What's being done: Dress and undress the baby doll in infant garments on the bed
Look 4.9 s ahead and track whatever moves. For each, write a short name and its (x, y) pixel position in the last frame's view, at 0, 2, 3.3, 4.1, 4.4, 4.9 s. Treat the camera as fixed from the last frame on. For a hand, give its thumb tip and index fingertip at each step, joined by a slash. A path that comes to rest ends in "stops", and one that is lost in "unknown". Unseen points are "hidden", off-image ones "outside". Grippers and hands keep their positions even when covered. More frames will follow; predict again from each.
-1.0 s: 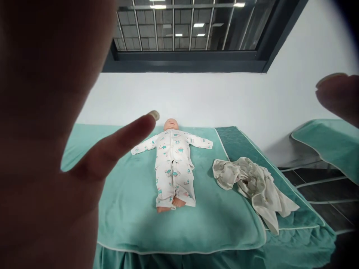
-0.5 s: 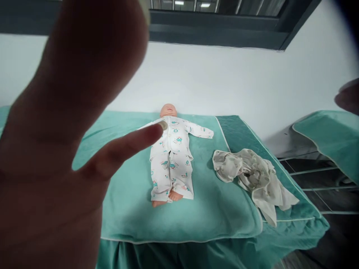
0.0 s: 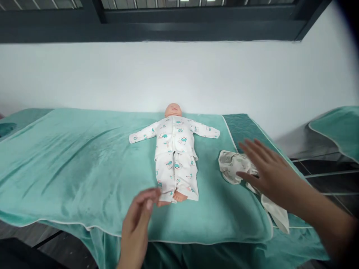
cream baby garment with green print: (247, 170) (251, 188) (218, 146) stops
left hand: (153, 205)/(157, 197) (243, 163)/(237, 174) (168, 120)/(174, 117) (170, 128)/(175, 125) stops

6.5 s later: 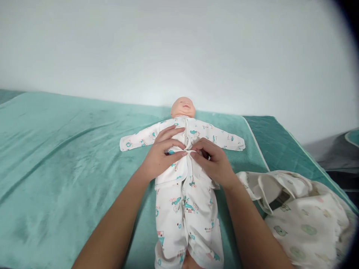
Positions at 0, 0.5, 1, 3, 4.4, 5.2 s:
baby doll: (185, 158) (185, 158) (185, 158) (185, 158) (185, 158) (183, 147)
white baby shirt with teal print: (185, 149) (187, 149) (187, 146) (151, 149) (155, 149) (152, 151)
left hand: (186, 153)/(186, 151) (189, 155)/(187, 149) (183, 153)/(187, 149) (128, 158)/(127, 155) (154, 136)/(154, 127) (139, 130)/(142, 130)

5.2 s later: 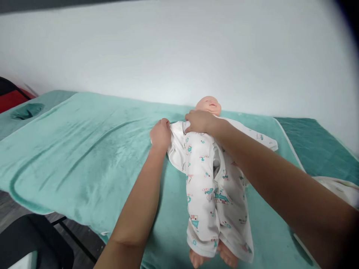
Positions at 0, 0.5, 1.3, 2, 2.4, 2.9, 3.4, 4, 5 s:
baby doll: (209, 142) (209, 142) (223, 140) (218, 143) (215, 140) (211, 143) (203, 135) (201, 135) (200, 140)
white baby shirt with teal print: (177, 143) (179, 150) (185, 151) (181, 151) (182, 152) (241, 161) (238, 151) (238, 150) (243, 155)
left hand: (167, 123)/(169, 124) (178, 129)/(178, 122) (165, 137)/(173, 131) (167, 136)/(169, 126) (175, 138)/(173, 125) (245, 135)/(241, 136) (232, 133)/(238, 127) (235, 132)/(239, 127) (232, 135)/(237, 129)
right hand: (187, 131)/(187, 124) (184, 132)/(185, 127) (200, 124)/(195, 118) (214, 122)/(208, 118) (245, 135)/(240, 126) (243, 134)/(241, 126) (255, 131)/(253, 125) (257, 131)/(252, 126) (274, 136)/(272, 121)

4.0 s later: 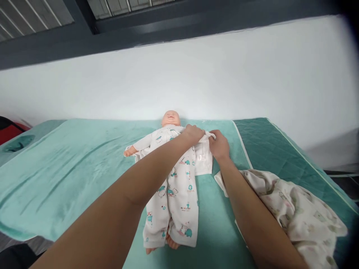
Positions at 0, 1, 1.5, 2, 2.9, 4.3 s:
baby doll: (172, 146) (166, 151) (158, 151) stops
white baby pants with teal print: (174, 191) (174, 191) (165, 198) (163, 196) (167, 205) (168, 198)
left hand: (196, 140)/(200, 135) (190, 143)/(196, 138) (156, 145)/(154, 138) (155, 149)/(152, 145) (144, 148)/(145, 161) (152, 168)/(150, 167)
right hand: (212, 137)/(210, 133) (216, 141)/(213, 129) (179, 153)/(178, 141) (171, 148)/(171, 140) (181, 169)/(186, 170) (178, 162)/(183, 152)

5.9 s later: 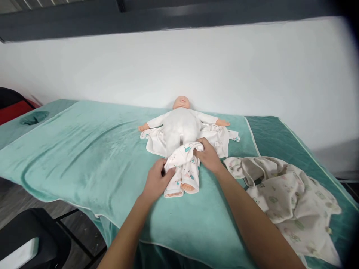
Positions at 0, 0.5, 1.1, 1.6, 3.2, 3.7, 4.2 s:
baby doll: (181, 127) (181, 127) (181, 127) (181, 127) (188, 117) (139, 125) (120, 124)
white baby pants with teal print: (182, 168) (184, 170) (185, 194) (160, 161) (164, 185) stops
left hand: (174, 165)/(170, 166) (174, 170)/(171, 166) (156, 229)/(152, 219) (94, 179)/(101, 159) (176, 119)/(176, 114) (112, 123)/(119, 124) (104, 127)/(102, 127)
right hand: (191, 149)/(195, 145) (192, 184)/(195, 174) (198, 231)/(196, 206) (100, 208)/(142, 198) unknown

